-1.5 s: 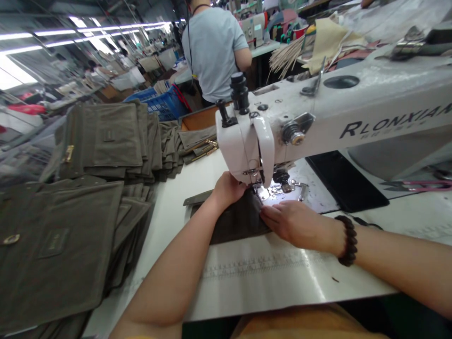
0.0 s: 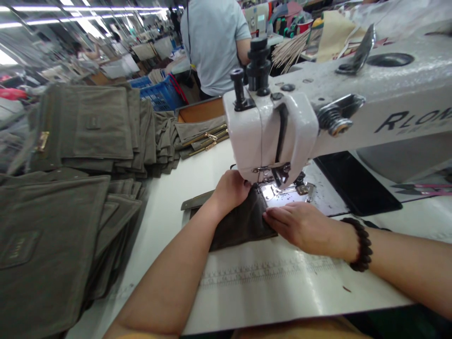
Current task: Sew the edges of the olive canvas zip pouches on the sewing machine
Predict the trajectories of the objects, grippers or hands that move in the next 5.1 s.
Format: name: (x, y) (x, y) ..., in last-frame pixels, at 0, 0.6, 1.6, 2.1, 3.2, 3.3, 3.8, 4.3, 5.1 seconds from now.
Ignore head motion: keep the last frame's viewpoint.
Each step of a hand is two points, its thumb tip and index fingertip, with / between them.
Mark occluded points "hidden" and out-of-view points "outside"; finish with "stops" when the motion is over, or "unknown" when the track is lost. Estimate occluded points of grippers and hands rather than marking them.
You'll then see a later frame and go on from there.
olive canvas zip pouch: (237, 221) (236, 220) (222, 202) (222, 204) (224, 204) (224, 205) (224, 203) (223, 194) (220, 178)
left hand: (249, 181)/(251, 179) (248, 181)/(251, 180) (265, 226)/(264, 213) (255, 211)/(262, 210) (268, 224)/(270, 225) (267, 225)/(269, 226) (268, 230)/(269, 227) (260, 221)/(266, 216) (254, 195)/(257, 195)
right hand: (274, 225)/(268, 222) (275, 226)/(269, 223) (283, 206)/(289, 203) (277, 226)/(273, 219) (279, 225)/(287, 226) (278, 224)/(281, 223) (279, 230)/(281, 229) (281, 222)/(270, 213) (275, 215)/(270, 211)

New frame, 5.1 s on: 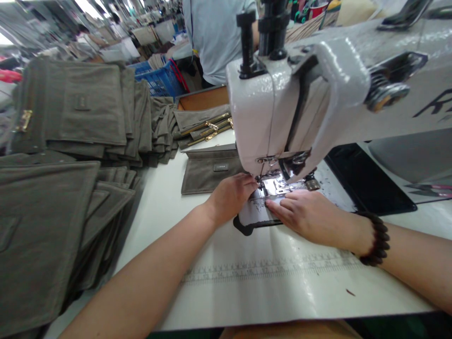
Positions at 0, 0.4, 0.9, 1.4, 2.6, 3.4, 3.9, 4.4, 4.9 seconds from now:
olive canvas zip pouch: (220, 169) (219, 170) (218, 214) (252, 253) (246, 253) (245, 251) (245, 249) (248, 250) (244, 227)
left hand: (255, 189)/(258, 189) (255, 189)/(258, 188) (237, 196)/(245, 181) (256, 236)/(259, 208) (277, 330)/(285, 318) (282, 336)/(283, 318) (280, 338)/(281, 318) outside/(294, 320) (272, 306)/(282, 281)
right hand: (277, 211)/(271, 206) (277, 211)/(271, 206) (276, 212)/(266, 203) (281, 215)/(265, 206) (307, 336)/(300, 326) (308, 332)/outside (308, 331)/outside outside (301, 299)/(292, 298)

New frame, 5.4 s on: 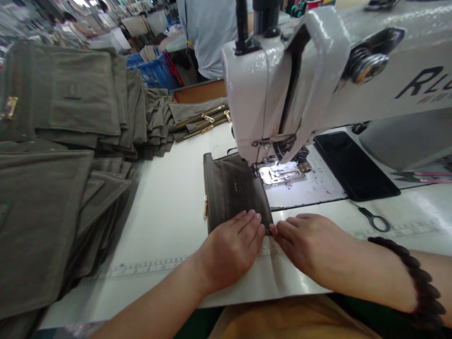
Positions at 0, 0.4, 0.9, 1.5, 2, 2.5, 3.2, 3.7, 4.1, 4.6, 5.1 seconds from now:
olive canvas zip pouch: (235, 191) (233, 176) (229, 160) (225, 154) (223, 152) (222, 152) (220, 213) (221, 212) (221, 210) (219, 189) (215, 177)
left hand: (259, 241)/(265, 230) (253, 213)/(258, 205) (248, 193)/(253, 185) (246, 184)/(251, 177) (245, 182)/(249, 179) (245, 179)/(247, 175) (259, 241)/(264, 218) (257, 236)/(269, 217) (261, 230)/(270, 220) (255, 207)/(262, 197) (249, 187)/(257, 187)
right hand: (282, 244)/(279, 245) (274, 221)/(270, 217) (265, 209)/(263, 192) (265, 209)/(263, 194) (265, 208)/(263, 194) (266, 208)/(263, 193) (280, 241)/(267, 219) (300, 238)/(279, 227) (286, 234)/(283, 232) (277, 202)/(274, 205) (274, 184)/(272, 178)

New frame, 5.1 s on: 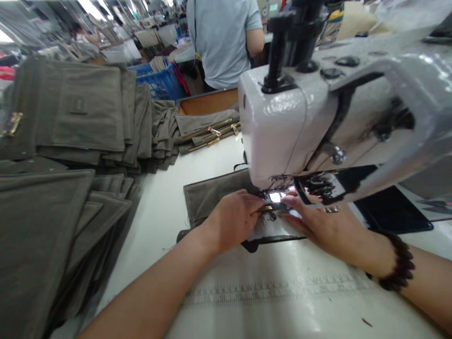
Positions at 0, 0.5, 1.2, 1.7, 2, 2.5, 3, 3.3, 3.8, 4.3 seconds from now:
olive canvas zip pouch: (222, 198) (223, 199) (225, 194) (224, 190) (224, 189) (224, 190) (226, 238) (187, 288) (176, 296) (177, 279)
left hand: (259, 211)/(268, 211) (257, 226)/(266, 217) (258, 215)/(266, 207) (259, 208)/(263, 204) (259, 208)/(263, 203) (257, 211)/(265, 203) (255, 265)/(267, 266) (200, 247)/(208, 231) (186, 246)/(197, 229) (189, 232)/(199, 223)
right hand: (289, 212)/(284, 203) (298, 226)/(296, 219) (284, 211)/(276, 206) (285, 207)/(273, 200) (289, 206)/(274, 200) (287, 207)/(275, 201) (294, 242)/(300, 242) (293, 254)/(287, 253) (291, 249)/(291, 252) (291, 251)/(292, 254)

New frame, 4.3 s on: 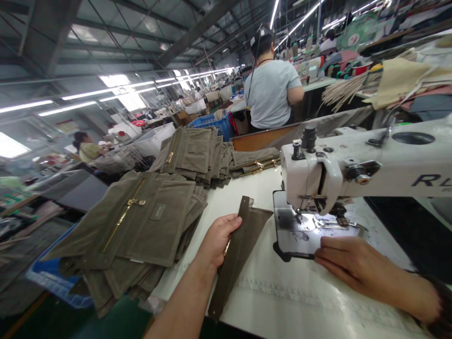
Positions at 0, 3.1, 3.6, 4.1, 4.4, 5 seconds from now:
olive canvas zip pouch: (239, 247) (256, 166) stops
olive canvas zip pouch: (152, 215) (197, 263) (256, 301) (291, 309) outside (266, 308)
left hand: (248, 221)/(250, 221) (203, 244)/(217, 240) (247, 272)/(266, 258) (283, 277)/(293, 260) (281, 319)/(296, 294) (288, 279)/(294, 263)

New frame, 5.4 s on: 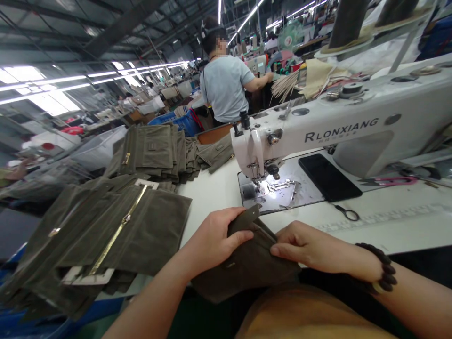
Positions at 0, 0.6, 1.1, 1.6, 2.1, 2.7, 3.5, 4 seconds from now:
olive canvas zip pouch: (239, 258) (239, 256) (241, 250) (244, 252) (245, 259) (238, 247) (237, 243) (235, 239)
left hand: (252, 234)/(251, 213) (248, 220)/(245, 224) (250, 210)/(249, 217) (251, 211)/(254, 213) (256, 217)/(258, 220) (246, 205)/(246, 211) (245, 202)/(244, 209) (245, 201)/(244, 207)
right hand: (270, 250)/(294, 260) (271, 245)/(296, 253) (272, 241)/(295, 249) (272, 237)/(288, 241) (261, 223)/(271, 232) (268, 231)/(279, 237) (268, 228)/(273, 225) (274, 225)/(262, 229)

